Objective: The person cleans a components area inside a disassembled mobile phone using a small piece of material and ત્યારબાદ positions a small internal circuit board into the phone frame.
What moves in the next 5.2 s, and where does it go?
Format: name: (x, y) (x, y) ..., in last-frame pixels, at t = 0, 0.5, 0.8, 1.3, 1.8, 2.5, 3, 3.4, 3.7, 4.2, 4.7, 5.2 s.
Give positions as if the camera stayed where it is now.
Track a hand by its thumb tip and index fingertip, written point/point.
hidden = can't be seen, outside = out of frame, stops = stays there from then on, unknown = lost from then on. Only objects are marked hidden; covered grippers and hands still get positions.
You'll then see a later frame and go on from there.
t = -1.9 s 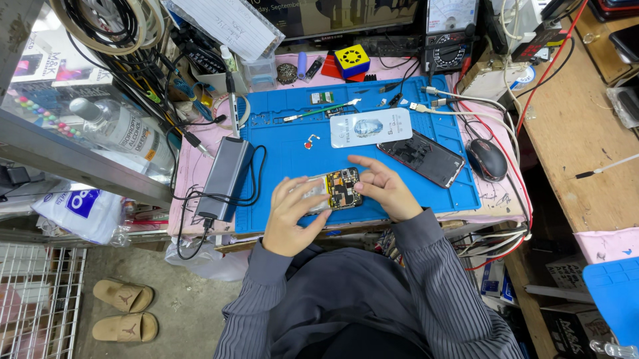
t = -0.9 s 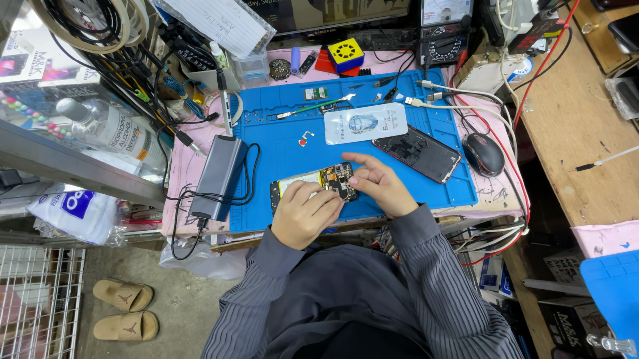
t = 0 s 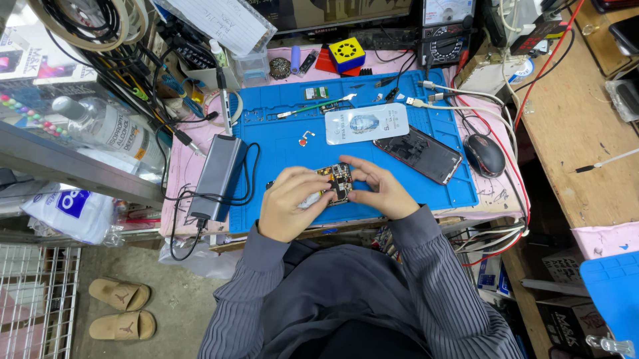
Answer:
opened phone frame with battery: (310, 190) (310, 191) (310, 190) (309, 188) (309, 188) (316, 192) (309, 190) (301, 174) stops
small phone circuit board: (337, 183) (339, 185) (338, 185) (339, 182) (338, 181) (315, 174) (275, 165) (280, 156) (294, 161) (336, 183) (335, 178) (333, 174)
left hand: (329, 195)/(326, 184) (339, 204)/(336, 186) (338, 202)/(338, 189) (339, 200)/(344, 184) (341, 204)/(337, 182) (309, 192)/(280, 180) (263, 183)/(236, 175) (266, 173)/(242, 162) (281, 178)/(260, 165) (321, 201)/(314, 200) (326, 203)/(320, 169) (327, 184)/(323, 172)
right hand: (350, 201)/(341, 159) (353, 196)/(341, 160) (352, 208)/(341, 159) (353, 205)/(340, 159) (352, 195)/(339, 159) (348, 188)/(339, 161) (339, 204)/(339, 154) (330, 188)/(330, 143) (330, 186)/(333, 151) (347, 190)/(341, 170) (353, 188)/(350, 174) (359, 175)/(362, 165)

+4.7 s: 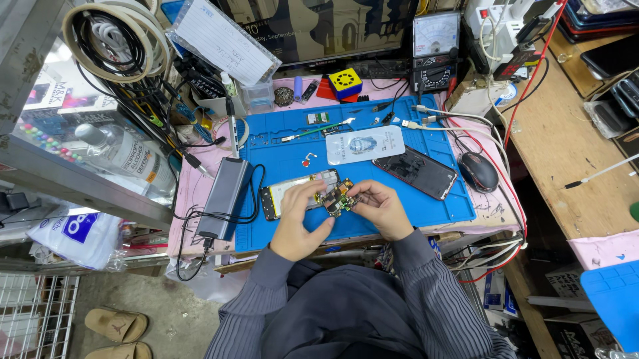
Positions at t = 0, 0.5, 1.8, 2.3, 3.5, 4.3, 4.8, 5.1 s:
left hand: (329, 221)/(323, 189) (329, 203)/(325, 192) (333, 212)/(328, 201) (336, 216)/(333, 203) (332, 212)/(327, 204) (336, 216)/(334, 204) (334, 213)/(331, 203) (327, 205)/(323, 192)
right hand: (354, 207)/(351, 193) (360, 193)/(362, 184) (347, 203)/(350, 199) (350, 203)/(353, 199) (358, 200)/(359, 196) (346, 206)/(349, 199) (347, 201)/(350, 197) (362, 193)/(365, 188)

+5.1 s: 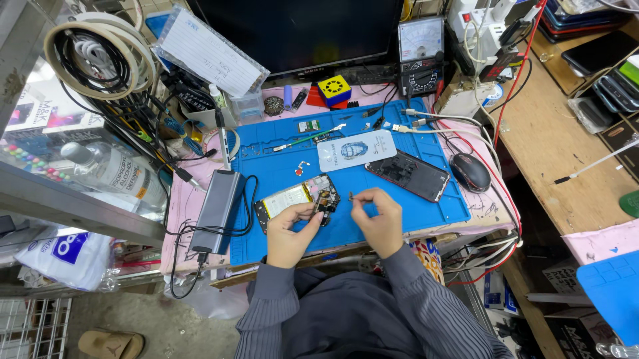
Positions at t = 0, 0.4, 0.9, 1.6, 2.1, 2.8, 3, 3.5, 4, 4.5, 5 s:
small phone circuit board: (326, 204) (325, 209) (324, 212) (326, 212) (309, 204) (304, 201) (305, 201) (307, 204) (304, 216) (327, 219) (329, 219)
left hand: (321, 217)/(317, 204) (320, 220)/(314, 202) (322, 222)/(317, 208) (324, 226)/(320, 209) (307, 216)/(294, 196) (300, 213)/(288, 197) (301, 214)/(288, 200) (303, 217)/(291, 205) (308, 222)/(300, 217) (310, 229)/(300, 213) (317, 232)/(319, 218)
right hand: (356, 203)/(359, 199) (358, 209)/(357, 205) (332, 217)/(334, 210) (335, 216)/(337, 211) (361, 206)/(366, 204) (363, 208)/(363, 204) (371, 209)/(369, 209) (347, 217)/(352, 214) (341, 216)/(338, 221) (338, 218)/(333, 221) (339, 218)/(333, 223)

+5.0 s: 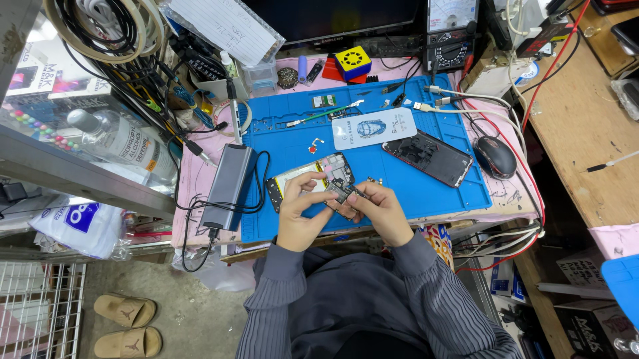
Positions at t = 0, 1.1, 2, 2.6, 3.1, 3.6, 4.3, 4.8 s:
small phone circuit board: (343, 196) (331, 182) (329, 179) (338, 187) (331, 181) (338, 181) (338, 177) (327, 181)
left hand: (330, 209)/(333, 195) (328, 197)/(321, 197) (328, 191)/(315, 170) (359, 205)/(363, 195) (339, 206)/(324, 162) (338, 203)/(324, 167) (333, 198)/(328, 182) (322, 191)/(321, 182)
right hand: (353, 196)/(347, 201) (343, 190)/(347, 187) (352, 188)/(355, 185) (368, 197)/(366, 196) (377, 190)/(376, 188) (374, 188)/(373, 174) (349, 190)/(352, 174) (398, 173)/(399, 167)

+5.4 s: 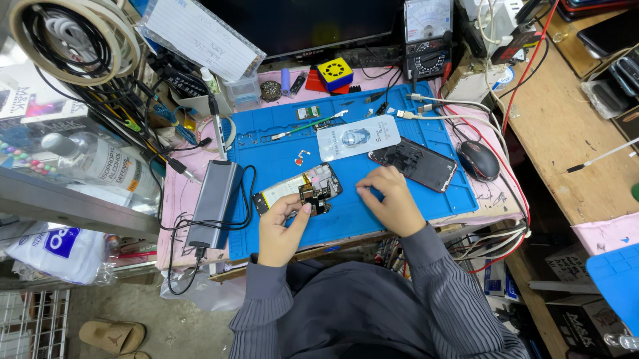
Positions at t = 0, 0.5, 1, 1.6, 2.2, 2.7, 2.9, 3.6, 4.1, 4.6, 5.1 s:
right hand: (360, 192)/(359, 189) (373, 182)/(369, 179) (389, 174)/(385, 170) (381, 184)/(378, 171) (377, 191)/(377, 181) (379, 187)/(380, 178) (378, 186)/(377, 175) (327, 198)/(322, 189) (325, 196)/(324, 185) (325, 197)/(323, 187) (325, 198)/(339, 179)

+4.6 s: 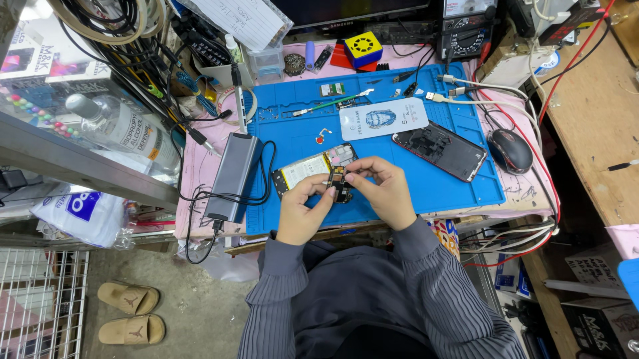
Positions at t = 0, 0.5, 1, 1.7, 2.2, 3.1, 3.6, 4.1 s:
right hand: (348, 178)/(347, 168) (348, 179)/(365, 161) (349, 177)/(360, 157) (352, 176)/(350, 163) (350, 179)/(348, 170) (349, 179)/(348, 171) (349, 179)/(351, 170) (346, 178)/(363, 166)

